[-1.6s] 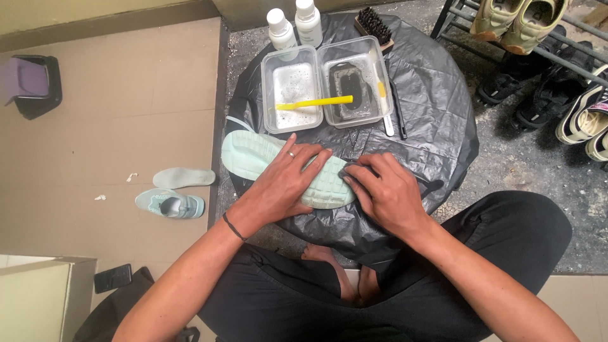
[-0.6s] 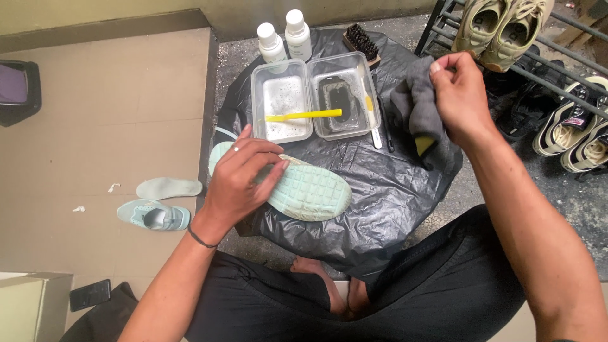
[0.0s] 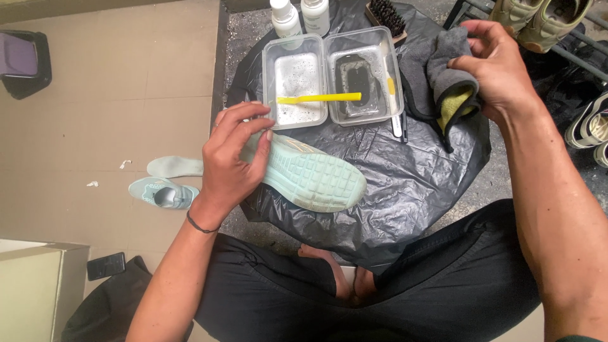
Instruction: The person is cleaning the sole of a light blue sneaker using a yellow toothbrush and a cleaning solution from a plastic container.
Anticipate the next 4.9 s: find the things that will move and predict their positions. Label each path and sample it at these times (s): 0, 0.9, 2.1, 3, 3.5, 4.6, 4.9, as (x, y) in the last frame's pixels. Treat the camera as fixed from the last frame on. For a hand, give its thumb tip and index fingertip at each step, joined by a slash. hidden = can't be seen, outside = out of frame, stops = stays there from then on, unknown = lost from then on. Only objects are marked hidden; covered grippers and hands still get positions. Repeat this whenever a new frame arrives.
yellow toothbrush: (319, 98) (319, 98) (319, 98) (309, 83) (308, 94) (311, 91) (311, 78)
gray and yellow cloth: (443, 84) (418, 85) stops
left hand: (267, 129)/(271, 123) (271, 142)/(269, 145) (236, 134)/(221, 115) (257, 135)/(223, 113) (259, 131)/(224, 109) (260, 136)/(228, 112) (259, 138)/(228, 112)
right hand: (450, 65)/(462, 29) (427, 80)/(432, 101) (320, 165)/(316, 145) (316, 86)/(314, 87) (317, 93)/(315, 96) (320, 94)/(320, 97) (327, 84)/(324, 77)

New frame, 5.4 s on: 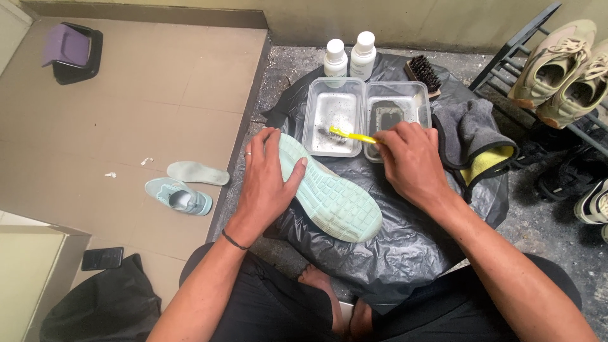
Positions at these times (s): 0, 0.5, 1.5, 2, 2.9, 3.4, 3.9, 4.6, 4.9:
light blue sneaker: (323, 191) (321, 192) (324, 193) (323, 194) (319, 191) (325, 192) (339, 198) stops
yellow toothbrush: (367, 139) (407, 118) (409, 143) (423, 133) (403, 144) (413, 139) (409, 145) (431, 180) (428, 199)
left hand: (303, 161)/(279, 132) (303, 161)/(279, 132) (316, 168)/(282, 133) (313, 169)/(287, 131) (306, 224)/(328, 171) (338, 227)/(334, 164) (351, 233)/(348, 171) (351, 235)/(352, 174) (340, 238)/(351, 172)
right hand: (377, 145)/(377, 140) (420, 124)/(417, 121) (424, 150)/(418, 147) (433, 136)/(430, 132) (416, 149)/(412, 141) (423, 141)/(419, 134) (420, 143)/(416, 145) (437, 181)/(444, 181) (422, 191)/(442, 198)

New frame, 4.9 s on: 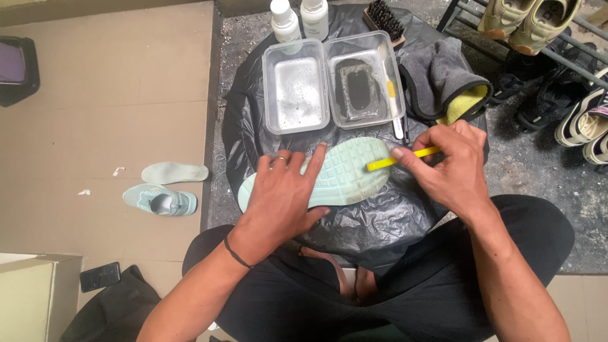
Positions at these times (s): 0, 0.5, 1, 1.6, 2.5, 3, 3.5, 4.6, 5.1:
yellow toothbrush: (404, 158) (402, 172) (387, 183) (374, 189) (414, 169) (368, 187) (410, 170) (408, 178) (371, 197)
left hand: (322, 215)/(319, 145) (319, 210)/(315, 155) stops
right hand: (396, 151)/(418, 154) (386, 168)/(412, 170) (372, 180)/(393, 183) (358, 188)/(380, 191) (399, 163)/(418, 172) (351, 184)/(371, 189) (397, 166)/(414, 173) (392, 171)/(411, 180) (356, 192)/(375, 197)

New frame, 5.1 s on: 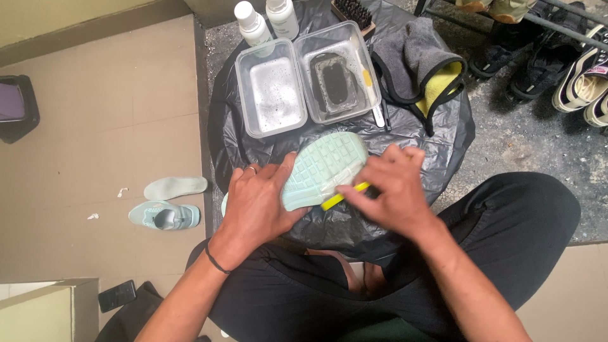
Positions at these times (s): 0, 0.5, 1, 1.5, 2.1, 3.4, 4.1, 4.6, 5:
yellow toothbrush: (354, 190) (396, 160) (358, 185) (373, 169) (353, 182) (380, 153) (374, 159) (349, 175) (352, 174)
right hand: (338, 187)/(359, 190) (383, 155)/(404, 163) (342, 180)/(362, 183) (355, 165)/(373, 172) (337, 179)/(357, 186) (367, 150)/(388, 153) (359, 156)/(380, 160) (330, 174)/(351, 174) (341, 169)/(361, 170)

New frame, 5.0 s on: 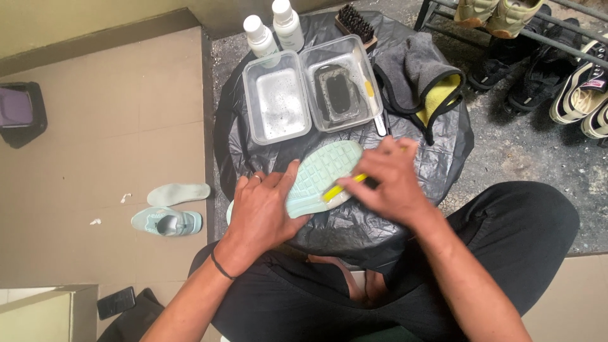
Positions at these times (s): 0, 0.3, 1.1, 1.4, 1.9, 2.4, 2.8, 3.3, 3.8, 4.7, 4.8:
yellow toothbrush: (355, 180) (361, 179) (382, 172) (355, 191) (392, 178) (355, 199) (366, 190) (396, 162) (360, 197) (392, 168) (386, 173)
right hand: (345, 175)/(364, 177) (343, 182)/(362, 184) (365, 169)/(382, 176) (338, 190)/(357, 192) (376, 175)/(397, 183) (340, 198)/(360, 201) (351, 188)/(368, 192) (386, 153)/(401, 166) (345, 190)/(363, 202) (384, 158)/(398, 172) (375, 163)/(391, 175)

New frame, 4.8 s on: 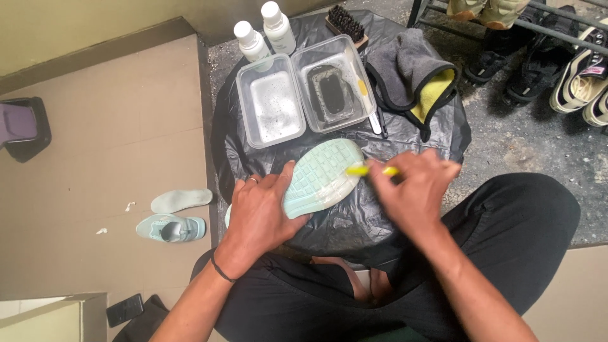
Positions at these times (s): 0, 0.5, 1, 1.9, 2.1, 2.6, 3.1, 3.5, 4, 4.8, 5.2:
yellow toothbrush: (382, 171) (349, 191) (352, 189) (387, 159) (338, 196) (343, 193) (366, 166) (365, 166) (378, 157) (380, 161) (377, 167)
right hand: (370, 162)/(387, 173) (332, 184)/(350, 190) (336, 185)/(353, 191) (378, 151)/(392, 161) (320, 193)/(338, 196) (325, 190)/(343, 194) (350, 166)/(365, 169) (348, 166)/(364, 167) (365, 158)/(383, 162) (365, 160)/(382, 164) (364, 165)/(380, 168)

